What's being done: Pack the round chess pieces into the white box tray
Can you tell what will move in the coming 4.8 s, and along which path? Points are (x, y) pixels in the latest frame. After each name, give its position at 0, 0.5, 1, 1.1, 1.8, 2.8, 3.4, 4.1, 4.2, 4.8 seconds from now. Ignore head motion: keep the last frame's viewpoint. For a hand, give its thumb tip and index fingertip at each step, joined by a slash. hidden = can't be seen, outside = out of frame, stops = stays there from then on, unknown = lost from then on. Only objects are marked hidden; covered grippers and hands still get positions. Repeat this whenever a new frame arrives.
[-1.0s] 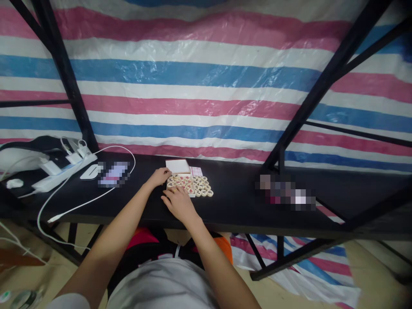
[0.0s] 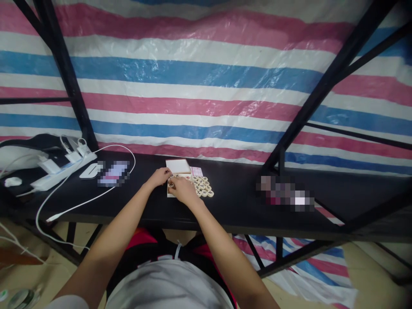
round chess piece, black character: (171, 183) (211, 178) (210, 179) (209, 180) hidden hidden hidden hidden hidden hidden
round chess piece, black character: hidden hidden hidden hidden (172, 173) (201, 172) (214, 182) (213, 182) (212, 183) hidden
round chess piece, black character: hidden hidden hidden hidden hidden hidden hidden hidden (178, 177) (191, 181)
left hand: (172, 174)/(172, 177) (172, 173)/(172, 177) (171, 172)/(171, 173) (173, 174)/(170, 175) (175, 178)/(174, 176) (182, 175)/(180, 174) (176, 183)/(174, 181) (180, 182)/(180, 178) (180, 182)/(181, 178) (191, 186)/(191, 185)
right hand: (171, 188)/(170, 185) (212, 178)/(211, 175) (210, 182)/(209, 174) (209, 178)/(211, 172) (211, 177)/(210, 172) (203, 177)/(202, 172) (215, 183)/(213, 182) (217, 182)/(212, 178) (217, 182)/(211, 179) (191, 183)/(189, 181)

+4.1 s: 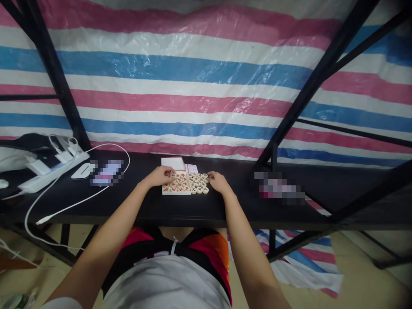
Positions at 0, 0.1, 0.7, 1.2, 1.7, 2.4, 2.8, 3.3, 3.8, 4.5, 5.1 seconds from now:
round chess piece, black character: hidden (172, 174) (186, 178) (212, 178) (210, 182) hidden hidden hidden hidden hidden hidden
round chess piece, black character: hidden hidden hidden hidden hidden (176, 175) (186, 178) (212, 181) (211, 188) hidden hidden
left hand: (174, 179)/(175, 175) (175, 179)/(176, 175) (186, 183)/(186, 182) (178, 177)/(179, 179) (174, 178)/(175, 177) (181, 179)/(179, 176) (188, 184)/(185, 181) (165, 172)/(166, 169) stops
right hand: (212, 179)/(207, 175) (212, 179)/(206, 175) (186, 180)/(184, 178) (213, 175)/(213, 177) (212, 179)/(212, 180) (195, 177)/(192, 176) (188, 181)/(185, 178) (214, 178)/(213, 182) (213, 181)/(210, 180) (205, 172)/(199, 170) (202, 174)/(197, 174)

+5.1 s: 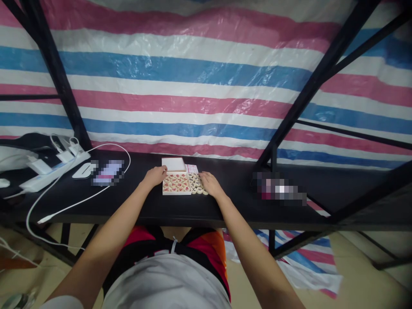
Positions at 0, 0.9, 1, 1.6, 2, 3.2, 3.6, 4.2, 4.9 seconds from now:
round chess piece, red character: hidden hidden hidden (165, 172) (155, 168) hidden hidden hidden hidden
left hand: (165, 172)/(167, 171) (166, 176)/(168, 175) (166, 177)/(168, 174) (166, 176)/(168, 172) (158, 172)/(158, 169) (170, 179)/(168, 177) (168, 174)/(167, 175) (162, 178)/(160, 174) (162, 182)/(161, 176)
right hand: (202, 174)/(198, 175) (209, 171)/(204, 173) stops

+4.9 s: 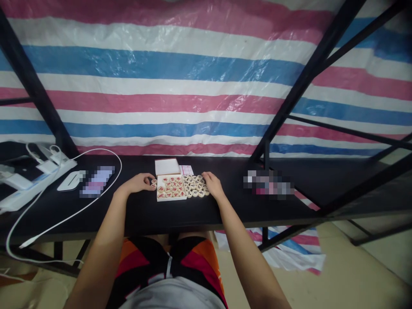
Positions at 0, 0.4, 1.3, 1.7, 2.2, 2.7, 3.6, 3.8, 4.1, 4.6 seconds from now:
left hand: (156, 189)/(155, 181) (159, 184)/(157, 180) (163, 190)/(162, 188) (155, 182)/(155, 181) (154, 190)/(152, 186) (158, 189)/(159, 185) (170, 194)/(166, 198) (168, 195)/(165, 197) (168, 193)/(166, 193) (156, 194)/(152, 198)
right hand: (205, 173)/(201, 176) (205, 173)/(201, 176) (204, 173)/(201, 176) (204, 173)/(201, 177) (204, 173)/(201, 177) (204, 173)/(201, 177) (181, 200)/(177, 190) (182, 200)/(178, 189) (180, 201)/(176, 193) (183, 198)/(178, 194)

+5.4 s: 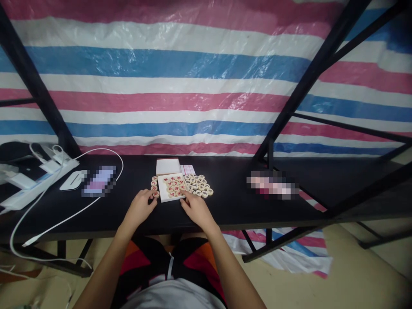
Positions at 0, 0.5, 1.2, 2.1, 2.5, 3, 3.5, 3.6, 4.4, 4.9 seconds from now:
round chess piece, red character: hidden hidden hidden hidden hidden (161, 191) (157, 197) (158, 198) stops
left hand: (155, 198)/(159, 195) (157, 197)/(161, 196) (176, 196)/(177, 192) (176, 197)/(176, 194) (176, 198)/(177, 198) (163, 191)/(166, 189) (157, 197)/(157, 202) (158, 199)/(157, 204) (152, 172)/(152, 169) (156, 176)/(156, 171)
right hand: (183, 200)/(179, 191) (183, 201)/(179, 192) (186, 198)/(181, 194) (186, 198)/(181, 195) (186, 197)/(181, 195) (186, 197)/(181, 195) (186, 198)/(180, 195) (185, 199)/(180, 195) (183, 199)/(180, 200) (183, 199)/(179, 199)

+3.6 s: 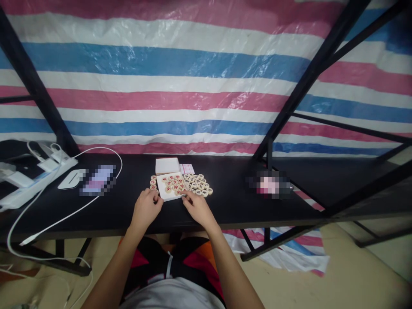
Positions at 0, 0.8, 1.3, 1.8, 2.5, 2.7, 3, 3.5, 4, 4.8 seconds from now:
left hand: (157, 198)/(156, 203) (151, 171)/(151, 168) (155, 175)/(155, 170) (146, 207)/(149, 200) (153, 189)/(156, 182) (158, 202)/(162, 196) (154, 196)/(156, 189) (150, 196)/(151, 188) (156, 192)/(157, 190) (155, 195)/(158, 188)

